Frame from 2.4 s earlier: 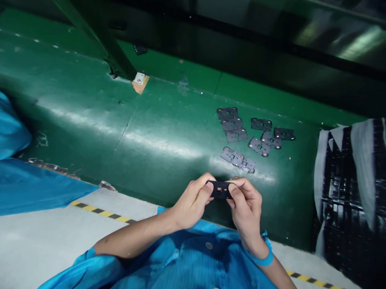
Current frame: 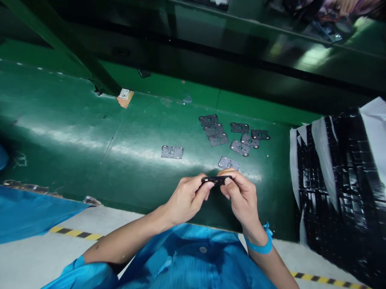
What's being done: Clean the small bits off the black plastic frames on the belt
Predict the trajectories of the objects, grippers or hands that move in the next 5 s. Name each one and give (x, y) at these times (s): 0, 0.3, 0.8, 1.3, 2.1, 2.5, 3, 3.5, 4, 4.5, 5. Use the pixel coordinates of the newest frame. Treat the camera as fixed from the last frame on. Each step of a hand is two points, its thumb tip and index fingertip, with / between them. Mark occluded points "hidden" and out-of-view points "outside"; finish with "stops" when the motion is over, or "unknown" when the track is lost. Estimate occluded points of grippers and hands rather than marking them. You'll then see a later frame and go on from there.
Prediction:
black plastic frame: (217, 181) (215, 179) (215, 182) (212, 185) (229, 175) (219, 175) (225, 188) (224, 191) (224, 191) (225, 193) (222, 194)
left hand: (212, 182)/(207, 197) (211, 181)/(206, 197) (206, 178)/(205, 196) (202, 175)/(200, 190) (215, 184)/(218, 174) (214, 171)/(212, 179) (217, 187)/(218, 193) (217, 189)/(217, 197) (216, 190)/(217, 198) (215, 194)/(215, 203) (213, 196)/(213, 205)
right hand: (227, 176)/(219, 182) (223, 181)/(217, 181) (223, 184)/(217, 188) (220, 190)/(215, 197) (236, 182)/(228, 174) (241, 192)/(231, 179) (236, 185)/(230, 183) (236, 187)/(229, 189) (238, 188)/(230, 188) (237, 188)/(232, 195) (234, 186)/(228, 193)

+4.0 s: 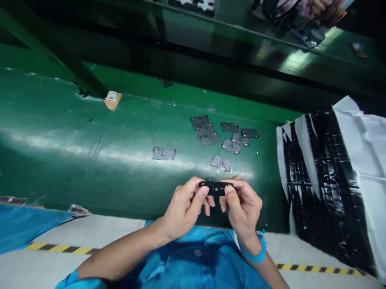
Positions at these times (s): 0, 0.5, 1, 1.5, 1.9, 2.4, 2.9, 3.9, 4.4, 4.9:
black plastic frame: (215, 188) (216, 190) (214, 191) (208, 193) (207, 192) (206, 193) (202, 194) (188, 186) (161, 157) (166, 160)
black plastic frame: (221, 164) (221, 164) (221, 164) (221, 164) (221, 164) (221, 164) (221, 164) (221, 164) (222, 166) (213, 174)
left hand: (208, 187)/(209, 196) (207, 192)/(208, 201) (205, 193)/(206, 203) (197, 192)/(200, 201) (195, 189)/(199, 199) (194, 185)/(198, 196) (189, 187)/(189, 201) (175, 181)/(180, 185) (154, 154)/(158, 150) (189, 180)/(190, 169)
right hand: (228, 184)/(221, 185) (228, 184)/(223, 191) (225, 183)/(220, 190) (216, 186)/(211, 189) (214, 188)/(210, 188) (213, 191)/(208, 189) (208, 191)/(203, 187) (199, 181)/(200, 179) (219, 168)/(227, 164) (217, 175)/(219, 178)

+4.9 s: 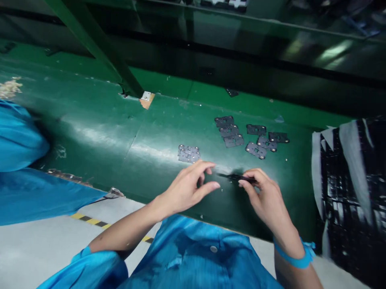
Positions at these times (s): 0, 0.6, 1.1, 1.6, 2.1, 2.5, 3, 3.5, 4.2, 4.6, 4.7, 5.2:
black plastic frame: (236, 177) (244, 185) (250, 180) (253, 178) (262, 180) (269, 178) (272, 180) (264, 184) (242, 182) (246, 190) (245, 191) (245, 193)
black plastic frame: (232, 92) (232, 92) (232, 92) (232, 92) (232, 92) (252, 95) hidden hidden (206, 124) stops
black plastic frame: (208, 72) (208, 72) (208, 72) (208, 72) (227, 76) hidden hidden hidden (207, 135) stops
left hand: (214, 180)/(214, 170) (244, 188)/(239, 196) (247, 178)/(237, 194) (249, 143)/(242, 148) (233, 82)/(230, 75) (251, 101)/(256, 98) (254, 121)/(258, 123) (236, 124)/(235, 125) (238, 185)/(240, 189) (235, 193)/(235, 198) (235, 195)/(235, 199) (235, 195)/(234, 201)
right hand: (241, 178)/(243, 182) (259, 189)/(250, 189) (264, 179)/(257, 190) (262, 178)/(257, 183) (269, 183)/(261, 188) (274, 181)/(267, 189) (265, 185)/(262, 187) (256, 191)/(256, 195) (241, 188)/(236, 185) (256, 188)/(244, 185) (255, 190)/(243, 188) (254, 192)/(242, 193)

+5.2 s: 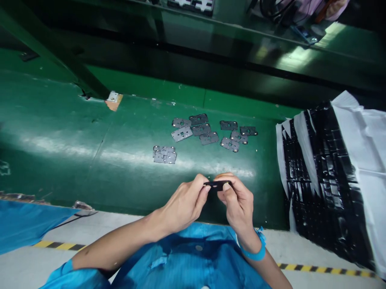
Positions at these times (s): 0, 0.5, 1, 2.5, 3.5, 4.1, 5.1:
black plastic frame: (217, 185) (214, 180) (209, 181) (214, 180) (229, 191) (213, 190) (142, 169)
left hand: (207, 188)/(207, 194) (204, 178)/(204, 188) (199, 174)/(196, 185) (209, 170)/(215, 176) unknown
right hand: (225, 183)/(214, 185) (221, 182)/(213, 182) (216, 184)/(208, 183) (221, 185)/(214, 190) (231, 186)/(224, 186) (224, 184)/(217, 187) unknown

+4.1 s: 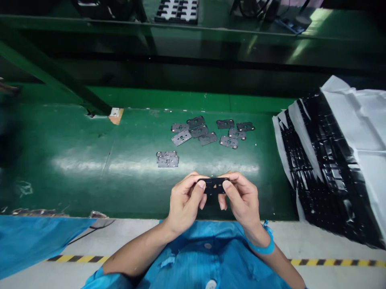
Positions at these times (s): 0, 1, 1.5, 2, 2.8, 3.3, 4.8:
black plastic frame: (213, 185) (154, 170) hidden hidden (158, 168) stops
black plastic frame: (199, 131) hidden hidden (201, 155) (214, 167) (213, 173) (217, 174)
left hand: (205, 180)/(212, 187) (148, 163)/(149, 155) (171, 168)/(172, 161) (189, 177)/(186, 164) (210, 166)/(207, 176) (203, 177)/(205, 182) (207, 176)/(209, 182)

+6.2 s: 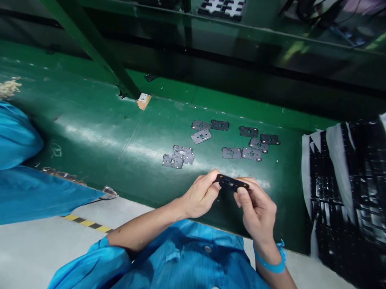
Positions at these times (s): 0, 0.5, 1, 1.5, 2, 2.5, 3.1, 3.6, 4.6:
black plastic frame: (232, 183) (245, 181) (241, 183) (237, 184) (235, 184) (229, 186) (233, 190) stops
left hand: (219, 183)/(219, 190) (234, 177)/(235, 179) (234, 174)/(238, 180) (232, 174)/(235, 182) (230, 176)/(235, 180) (221, 174)/(229, 182) (227, 179)/(233, 187) (223, 183)/(232, 186) (222, 183)/(230, 188)
right hand: (241, 188)/(233, 184) (252, 188)/(246, 184) (246, 191)/(241, 187) (242, 191)/(237, 190) (241, 191)/(236, 191) (234, 194)/(229, 188) (242, 191)/(232, 191) (243, 192)/(231, 191) (241, 188)/(234, 188)

